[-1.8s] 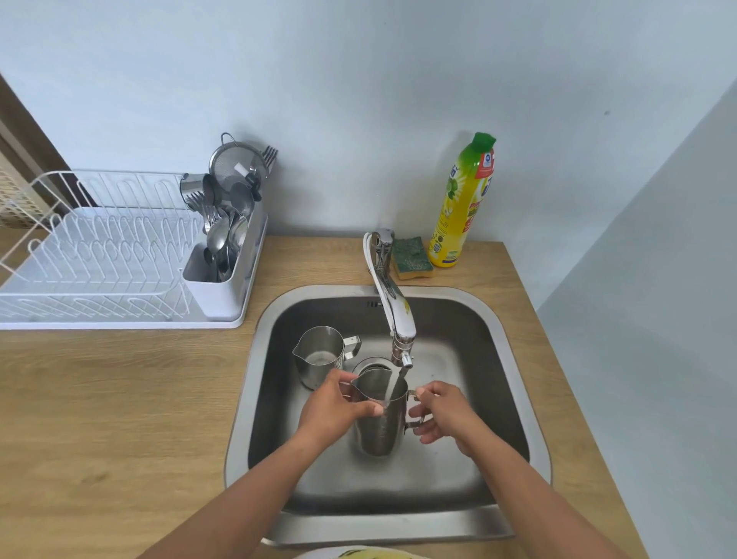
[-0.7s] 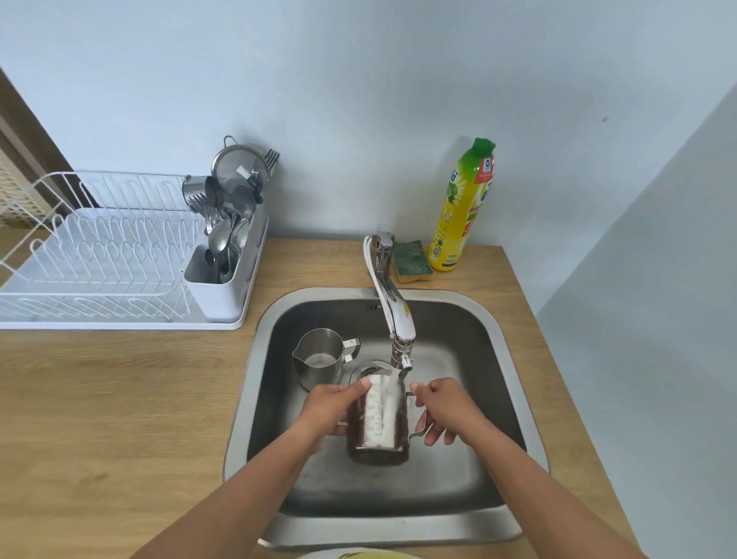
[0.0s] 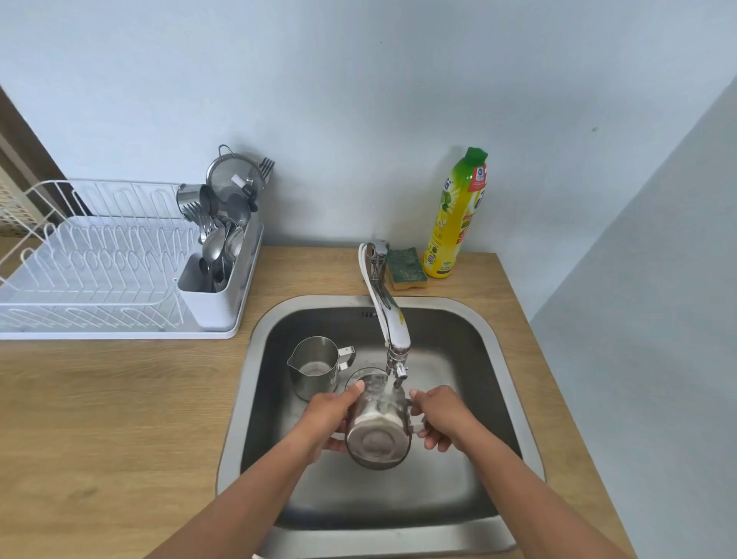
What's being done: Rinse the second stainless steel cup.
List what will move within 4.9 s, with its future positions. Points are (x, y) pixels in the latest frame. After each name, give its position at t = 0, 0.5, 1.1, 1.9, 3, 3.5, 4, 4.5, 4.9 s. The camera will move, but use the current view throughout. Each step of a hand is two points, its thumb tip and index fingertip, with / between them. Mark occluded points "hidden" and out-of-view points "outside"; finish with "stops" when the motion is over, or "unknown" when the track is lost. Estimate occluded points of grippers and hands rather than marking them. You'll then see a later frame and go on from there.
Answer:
large stainless steel cup: (379, 429) (384, 433) (391, 392) (364, 407) (387, 386) (369, 415) (385, 395) (387, 408) (382, 411)
left hand: (364, 381)/(367, 405) (380, 418)/(365, 404) (389, 422)/(369, 378) (384, 405)/(349, 369) (392, 407)/(367, 369) (374, 408)/(342, 387) (384, 420)/(360, 382) (389, 410)/(361, 380) (386, 409)/(360, 382)
right hand: (415, 394)/(416, 419) (412, 396)/(414, 412) (423, 390)/(426, 400) (401, 390)/(394, 401) (419, 384)/(422, 392) (401, 383)/(403, 397) (417, 390)/(421, 398) stops

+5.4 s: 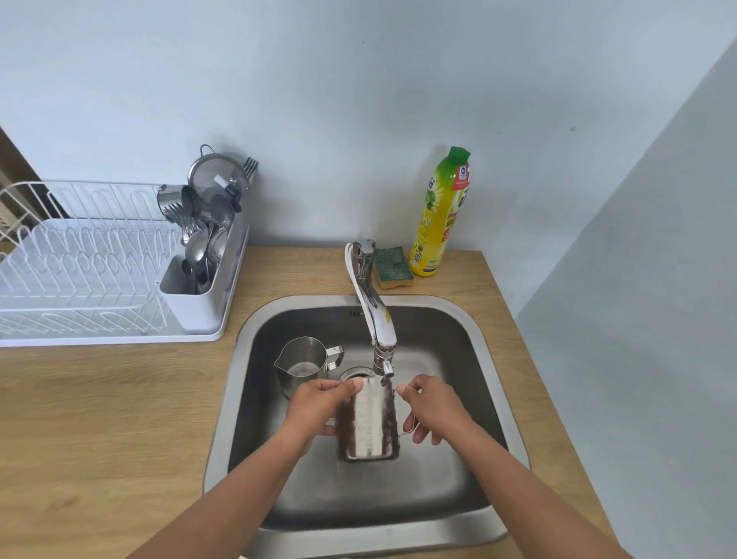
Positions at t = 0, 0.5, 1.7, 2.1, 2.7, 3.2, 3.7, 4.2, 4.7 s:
large stainless steel cup: (368, 418) (372, 422) (377, 401) (369, 391) (370, 417) (376, 421) (379, 426) (396, 424) (398, 424)
left hand: (362, 385)/(353, 394) (356, 375)/(351, 397) (364, 420)/(356, 380) (362, 403)/(353, 363) (356, 387)/(346, 373) (364, 259)/(372, 232) (345, 289)/(374, 251) (351, 373)/(355, 362) (359, 369)/(355, 357)
right hand: (402, 386)/(405, 400) (399, 388)/(406, 404) (410, 390)/(406, 391) (406, 385)/(401, 386) (405, 384)/(400, 393) (410, 403)/(412, 417) (413, 412)/(414, 424) (432, 400)/(428, 416) (431, 397)/(428, 413)

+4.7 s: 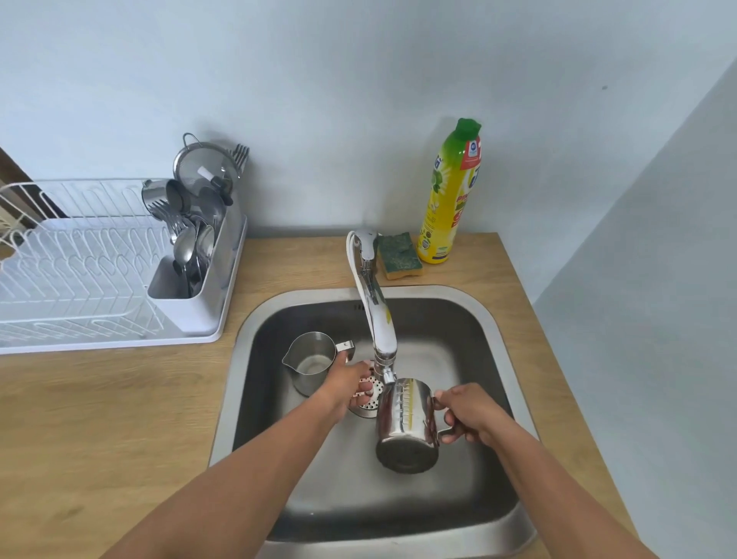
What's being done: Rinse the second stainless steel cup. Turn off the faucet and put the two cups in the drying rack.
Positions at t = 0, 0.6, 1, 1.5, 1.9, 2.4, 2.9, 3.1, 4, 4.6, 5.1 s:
large stainless steel cup: (407, 425) (416, 426) (430, 405) (420, 378) (414, 385) (420, 396) (435, 443) (442, 457) outside (70, 222) (72, 246)
small stainless steel cup: (312, 362) (318, 374) (341, 408) (326, 392) (320, 399) (311, 417) (305, 470) (281, 500) outside outside outside
left hand: (365, 366)/(361, 353) (332, 397)/(330, 415) (327, 391)/(327, 410) (319, 430)/(321, 412) (303, 433)/(309, 417) (298, 440)/(307, 426) (303, 409)/(308, 421) (285, 418)/(290, 439) outside outside outside
right hand: (442, 396)/(439, 414) (432, 387)/(439, 412) (423, 371)/(431, 390) (415, 416)/(406, 407) (426, 430)/(403, 419) (425, 446)/(403, 428) (464, 434)/(458, 449) (487, 455)/(476, 470) (16, 324)/(14, 337) (88, 275)/(82, 270) (91, 290)/(94, 293)

